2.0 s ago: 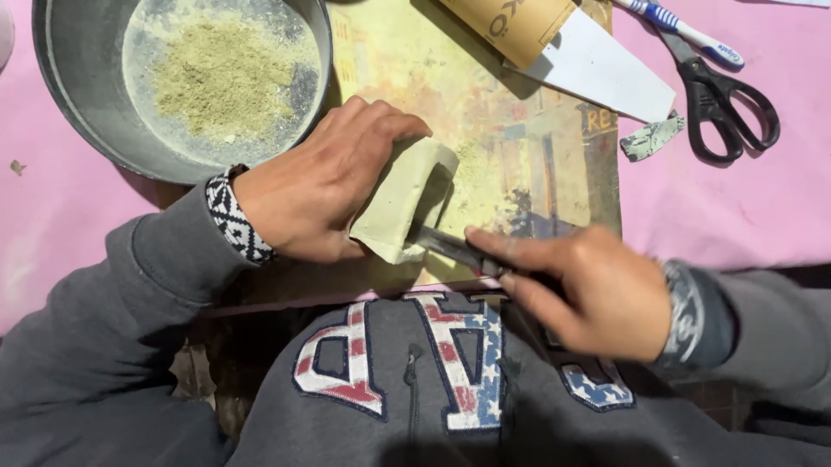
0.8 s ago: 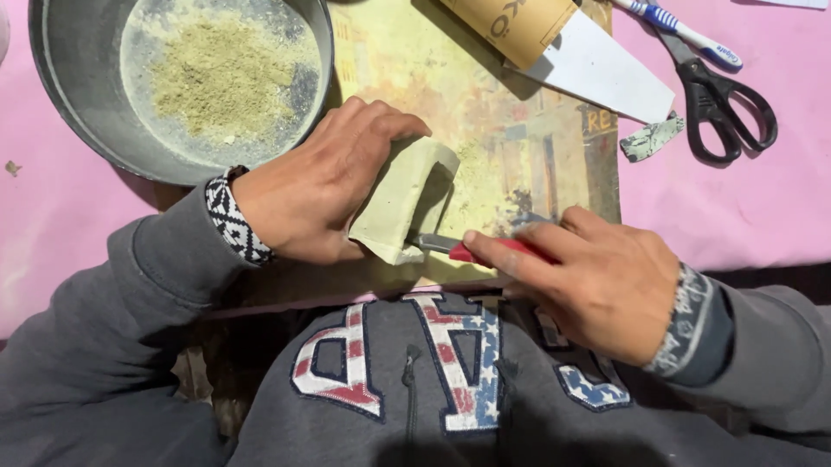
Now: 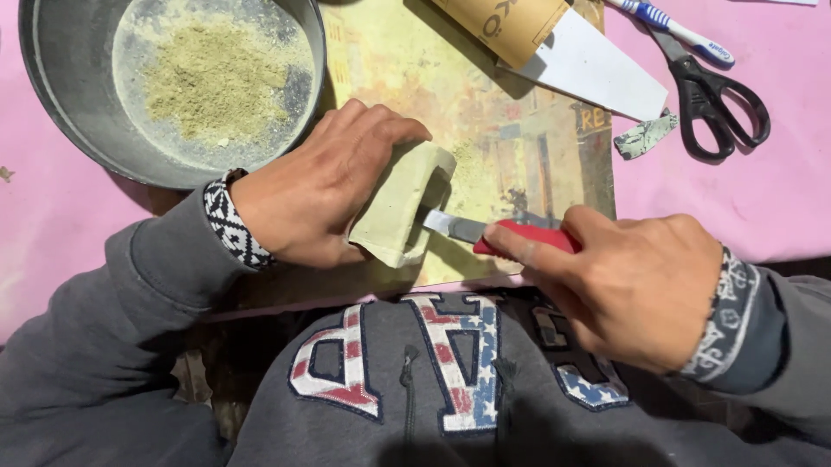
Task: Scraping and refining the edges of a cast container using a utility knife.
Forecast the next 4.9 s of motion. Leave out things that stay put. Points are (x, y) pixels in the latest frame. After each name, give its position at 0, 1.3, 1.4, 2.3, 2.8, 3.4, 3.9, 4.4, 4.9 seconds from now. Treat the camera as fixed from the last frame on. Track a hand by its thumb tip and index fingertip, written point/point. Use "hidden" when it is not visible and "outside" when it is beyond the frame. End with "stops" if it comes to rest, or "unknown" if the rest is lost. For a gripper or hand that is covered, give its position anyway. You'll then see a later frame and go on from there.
red utility knife: (509, 239) (508, 231) (508, 220) (515, 202) (504, 227) (505, 212) (509, 211) (508, 212) (507, 220)
left hand: (382, 247)/(419, 133) (370, 251)/(427, 138) (367, 251)/(427, 138) (364, 242)/(427, 129) (371, 245)/(426, 134) stops
right hand: (555, 284)/(498, 223) (538, 279)/(476, 221) (526, 273)/(472, 209) (555, 249)/(492, 193) (519, 281)/(465, 227) (499, 272)/(467, 192) (524, 274)/(477, 196) (508, 272)/(478, 192) (497, 286)/(477, 206)

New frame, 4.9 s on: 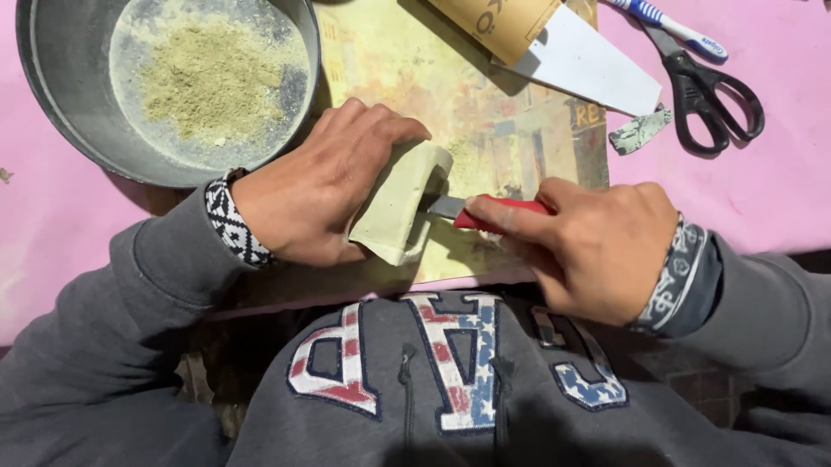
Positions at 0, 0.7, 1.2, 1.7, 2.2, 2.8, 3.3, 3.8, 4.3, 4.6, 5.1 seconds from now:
red utility knife: (504, 215) (493, 237) (522, 221) (494, 241) (492, 231) (494, 230) (498, 232) (492, 252) (499, 227) (496, 227) (492, 246)
left hand: (370, 247)/(422, 131) (375, 246)/(416, 129) (378, 237)/(406, 121) (374, 247)/(406, 129) (362, 238)/(408, 124) (363, 240)/(411, 127) (368, 240)/(410, 124) (377, 249)/(412, 128) (364, 240)/(415, 121) (374, 244)/(416, 125) (378, 253)/(411, 130)
right hand: (494, 282)/(473, 201) (505, 283)/(449, 229) (550, 235)/(536, 213) (523, 234)/(469, 201) (506, 230)/(457, 199) (508, 231)/(460, 195) (516, 236)/(471, 201) (503, 252)/(454, 216) (504, 223)/(465, 189) (515, 223)/(463, 188) (508, 250)/(457, 213)

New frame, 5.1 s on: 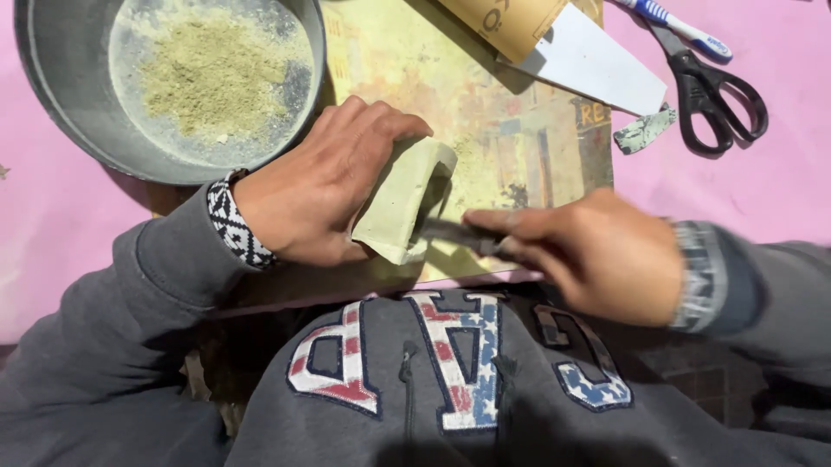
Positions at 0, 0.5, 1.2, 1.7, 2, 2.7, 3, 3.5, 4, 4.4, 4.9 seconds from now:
pale green square cast container: (401, 198) (324, 172) outside (234, 87) (334, 150) (374, 173) (384, 179) (383, 180) (384, 171) (378, 169) (388, 172)
red utility knife: (499, 245) (596, 239) (564, 198) (575, 203) (588, 186) (591, 183) (603, 163) stops
left hand: (384, 251)/(420, 128) (339, 226)/(281, 134) (185, 23)/outside (305, 174)/outside (350, 215)/(265, 69) (375, 224)/(329, 99) (377, 229)/(346, 107) (383, 237)/(346, 100) (388, 228)/(335, 122) (394, 220)/(258, 131) (398, 223)/(341, 119)
right hand: (515, 250)/(465, 212) (672, 247)/(625, 211) (601, 218)/(573, 181) (611, 217)/(584, 179) (627, 203)/(604, 166) (626, 195)/(604, 158) (638, 170)/(616, 135) (636, 173)/(612, 135) (633, 172)/(611, 135) (636, 169)/(614, 132) (633, 174)/(609, 137)

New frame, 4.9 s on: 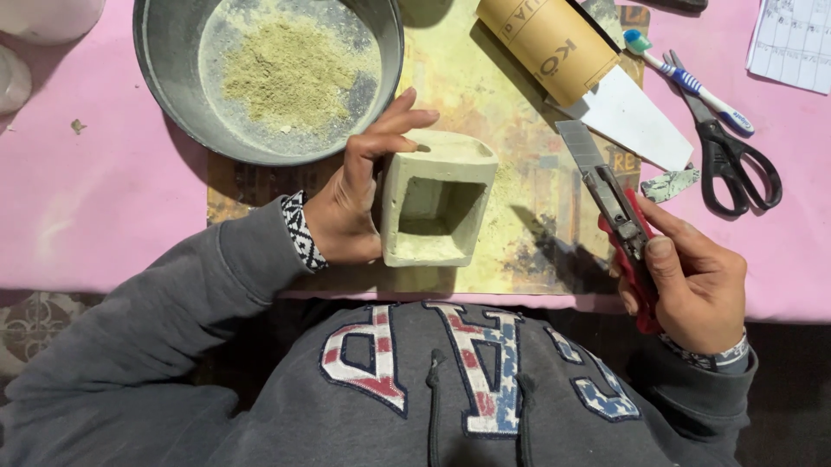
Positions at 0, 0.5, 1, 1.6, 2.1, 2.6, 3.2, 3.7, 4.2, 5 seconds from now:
red utility knife: (621, 223) (621, 224) (617, 224) (617, 225) (615, 227) (615, 227) (631, 227) (621, 234) (625, 234) (537, 249)
left hand: (429, 246)/(412, 145) (413, 236)/(412, 140) (407, 234)/(412, 131) (411, 252)/(413, 132) (408, 247)/(416, 143) (414, 245)/(415, 146) (405, 255)/(406, 160) (412, 244)/(400, 139) (412, 240)/(394, 130) (410, 237)/(440, 157)
right hand: (654, 238)/(633, 201) (653, 236)/(634, 200) (651, 238)/(633, 202) (649, 237)/(629, 201) (646, 239)/(626, 203) (645, 240)/(626, 204) (665, 241)/(632, 215) (657, 247)/(618, 242) (658, 246)/(621, 243) (568, 285)/(543, 226)

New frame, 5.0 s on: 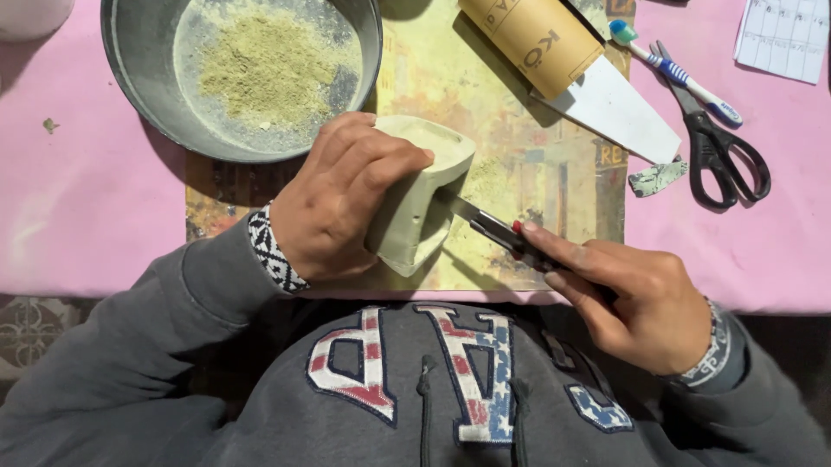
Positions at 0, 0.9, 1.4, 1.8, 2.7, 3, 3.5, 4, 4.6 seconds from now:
right hand: (562, 284)/(536, 224) (558, 283)/(498, 211) (555, 281)/(505, 219) (559, 279)/(509, 218) (570, 300)/(523, 237) (566, 302)/(506, 232) (576, 303)/(519, 233) (567, 283)/(521, 224) (563, 287)/(500, 222)

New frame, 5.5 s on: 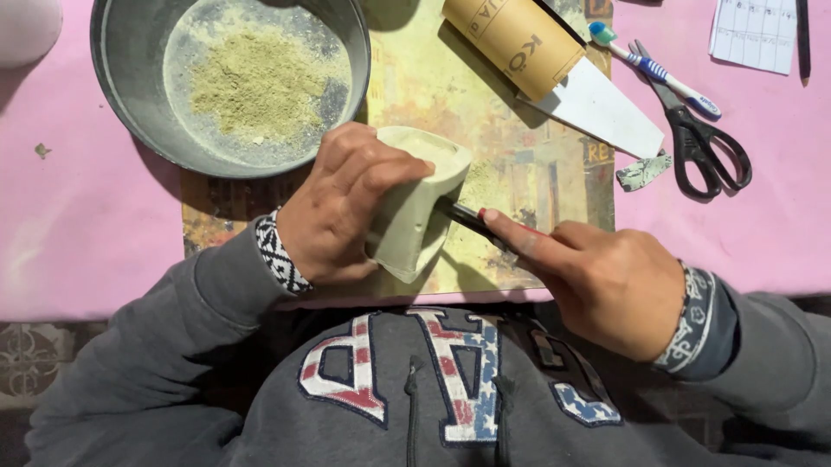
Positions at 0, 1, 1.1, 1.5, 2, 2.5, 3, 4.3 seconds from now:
red utility knife: (506, 237) (513, 237) (508, 239) (522, 246) (535, 253) (523, 260) (509, 254) (515, 248)
left hand: (391, 252)/(424, 167) (397, 247)/(429, 168) (393, 248)/(427, 168) (398, 249)/(427, 167) (402, 252)/(430, 174) (384, 253)/(425, 172) (405, 256)/(430, 175) (417, 259)/(439, 180)
right hand: (537, 274)/(481, 210) (561, 278)/(497, 220) (553, 275)/(485, 217) (567, 288)/(509, 231) (590, 289)/(520, 228) (571, 299)/(506, 232) (554, 289)/(487, 230) (547, 284)/(492, 214)

